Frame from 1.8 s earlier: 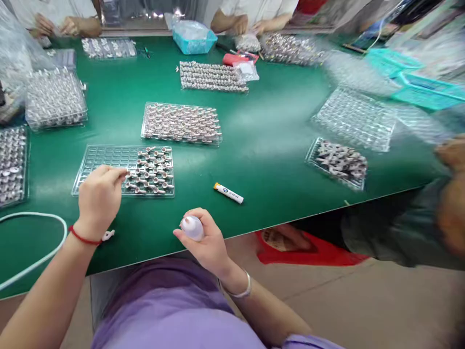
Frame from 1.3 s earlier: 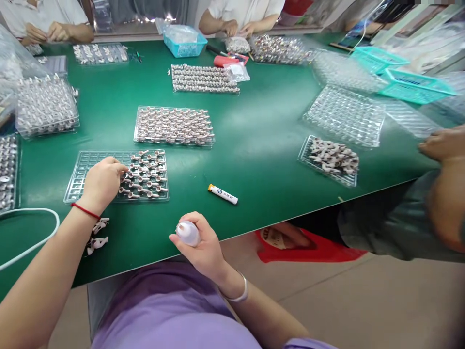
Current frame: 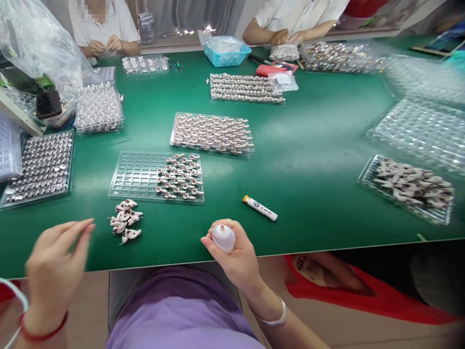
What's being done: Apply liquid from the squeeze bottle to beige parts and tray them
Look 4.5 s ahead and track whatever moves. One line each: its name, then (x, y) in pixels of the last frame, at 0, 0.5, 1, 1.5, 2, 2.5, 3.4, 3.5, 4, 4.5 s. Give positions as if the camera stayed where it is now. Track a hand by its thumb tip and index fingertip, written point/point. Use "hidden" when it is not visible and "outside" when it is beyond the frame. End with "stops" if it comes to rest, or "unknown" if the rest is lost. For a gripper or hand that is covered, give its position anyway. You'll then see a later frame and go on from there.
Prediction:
translucent squeeze bottle: (223, 238) (224, 238) (223, 238) (223, 237) (201, 222) (196, 225) (190, 254) stops
beige earbud shell: hidden (153, 212) (161, 209) (165, 212) (167, 220) (168, 246) (168, 268) stops
beige earbud shell: hidden (156, 212) (180, 216) stops
left hand: (82, 231)/(86, 220) (155, 213)/(159, 214) (126, 208)/(124, 201) (168, 213)/(168, 214) (172, 221)/(174, 218) (168, 250)/(174, 247) (172, 270)/(174, 276) (171, 269)/(171, 281) (171, 268)/(164, 292) (173, 268)/(170, 288)
right hand: (204, 238)/(213, 232) (204, 238)/(214, 233) (204, 238)/(213, 233) (204, 237)/(214, 231) (185, 228)/(192, 216) (183, 237)/(189, 224) (175, 271)/(179, 246) (177, 273)/(179, 248) stops

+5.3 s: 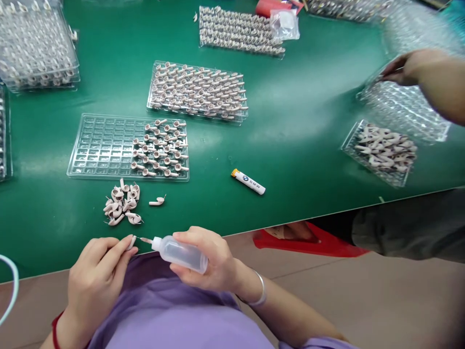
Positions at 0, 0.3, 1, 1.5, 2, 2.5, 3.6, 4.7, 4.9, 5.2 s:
translucent squeeze bottle: (180, 253) (180, 254) (178, 254) (182, 239) (180, 265) (160, 285) (157, 282) (203, 284) (191, 290) (247, 241)
beige earbud shell: (132, 242) (132, 243) (132, 242) (137, 256) (145, 268) (147, 262) (147, 259) (146, 275) stops
left hand: (129, 249)/(136, 237) (129, 248)/(135, 236) (129, 248)/(133, 238) (133, 258)/(140, 248) (147, 274)/(151, 265) (150, 262)/(155, 267) (150, 258)/(153, 260) (148, 279)/(151, 277) (151, 279)/(155, 281) (149, 279)/(151, 275)
right hand: (174, 267)/(172, 240) (173, 267)/(171, 241) (174, 264)/(170, 242) (175, 258)/(176, 228) (166, 274)/(168, 249) (163, 263)/(158, 266) (163, 263)/(157, 264) (181, 324)/(177, 278) (164, 329)/(166, 281) (223, 255)/(217, 229)

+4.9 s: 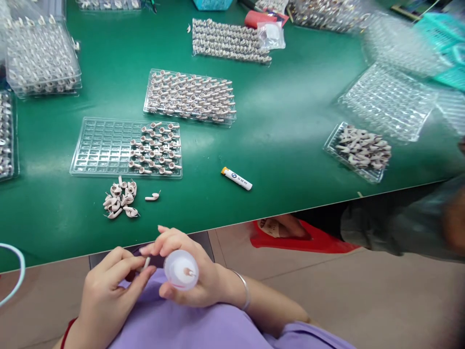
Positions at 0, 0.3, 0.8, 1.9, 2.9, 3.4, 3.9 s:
translucent squeeze bottle: (181, 269) (230, 227) (224, 185) (253, 228) (197, 205) (170, 227) (177, 230)
beige earbud shell: (146, 264) (145, 263) (121, 170) (97, 152) hidden hidden hidden
beige earbud shell: hidden hidden hidden hidden (116, 184) (144, 239) (150, 246)
left hand: (148, 265)/(151, 267) (146, 265)/(148, 262) (119, 175)/(122, 173) (100, 150)/(100, 156) (118, 183)/(116, 185) (147, 243)/(152, 244) (152, 250)/(156, 251)
right hand: (157, 301)/(160, 262) (209, 239)/(205, 219) (206, 192)/(216, 182) (236, 227)/(238, 212) (185, 217)/(185, 203) (147, 247)/(151, 220) (155, 255)/(160, 230)

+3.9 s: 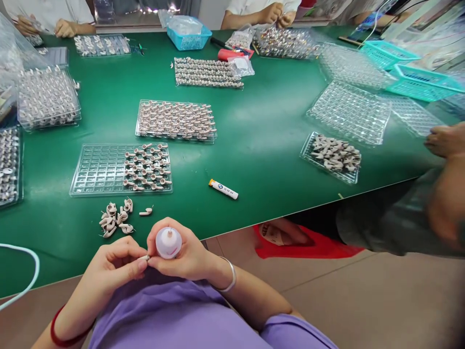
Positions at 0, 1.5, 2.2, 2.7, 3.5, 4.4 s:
translucent squeeze bottle: (169, 242) (173, 237) (179, 240) (179, 239) (179, 240) (184, 245)
beige earbud shell: (145, 259) (150, 262) (153, 265) stops
left hand: (147, 264)/(151, 264) (152, 267)/(155, 267) (157, 271)/(158, 274) stops
right hand: (149, 268)/(153, 243) (155, 277)/(156, 243) (158, 276)/(163, 242) (159, 278)/(162, 242) (159, 278)/(161, 243) (158, 273)/(166, 245)

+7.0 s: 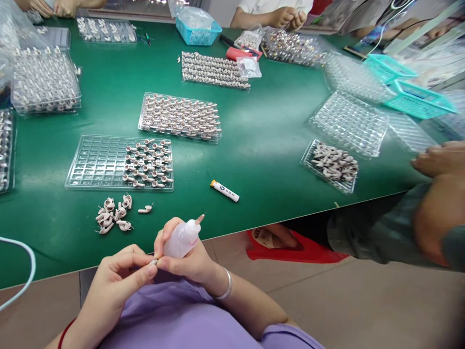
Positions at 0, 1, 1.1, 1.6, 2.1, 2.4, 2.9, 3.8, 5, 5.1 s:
translucent squeeze bottle: (182, 239) (176, 229) (177, 229) (166, 247) (163, 252) (162, 251) (162, 252) (150, 280) stops
beige earbud shell: (153, 263) (141, 259) (137, 259) (122, 251) (122, 251) (123, 251) (123, 251) (137, 269) (141, 265) (141, 265)
left hand: (158, 266)/(160, 272) (143, 253)/(150, 250) (138, 252)/(145, 251) (118, 255)/(121, 247) (120, 254)/(122, 246) (120, 254)/(123, 246) (120, 255)/(124, 247) (141, 269)/(144, 274) (146, 262)/(146, 267) (147, 262)/(145, 267)
right hand: (157, 269)/(166, 239) (172, 244)/(167, 219) (173, 244)/(168, 219) (160, 262)/(161, 237) (158, 265)/(156, 243) (157, 265)/(156, 244) (157, 266)/(155, 244) (151, 265)/(147, 265) stops

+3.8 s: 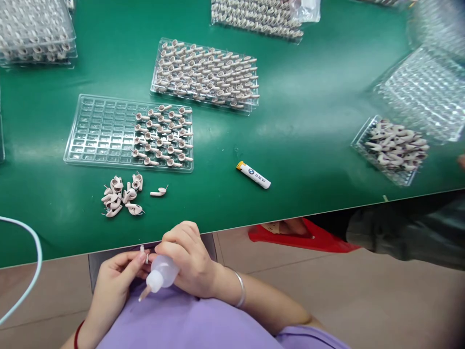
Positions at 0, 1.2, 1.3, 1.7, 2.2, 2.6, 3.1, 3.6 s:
translucent squeeze bottle: (162, 272) (162, 273) (162, 271) (200, 235) (241, 167) (244, 162) stops
white lighter with yellow tip: (254, 174) (254, 174) (254, 174) (254, 174) (254, 174) (259, 180) (278, 164) (310, 160)
beige earbud shell: (145, 255) (150, 252) (149, 251) (151, 258) (153, 262) (153, 255) (118, 104) (134, 98)
left hand: (149, 255)/(152, 258) (156, 250)/(154, 251) (156, 250)/(153, 252) (150, 255)/(152, 250) (153, 262)/(156, 259) (152, 262)/(159, 254) (115, 106)/(120, 104) (131, 96)/(134, 99)
right hand: (162, 253)/(156, 253) (163, 252)/(158, 254) (164, 250)/(159, 253) (177, 245)/(189, 222) (222, 175)/(237, 153) (249, 179)/(242, 171) (283, 159)/(267, 157) (340, 147)/(279, 165)

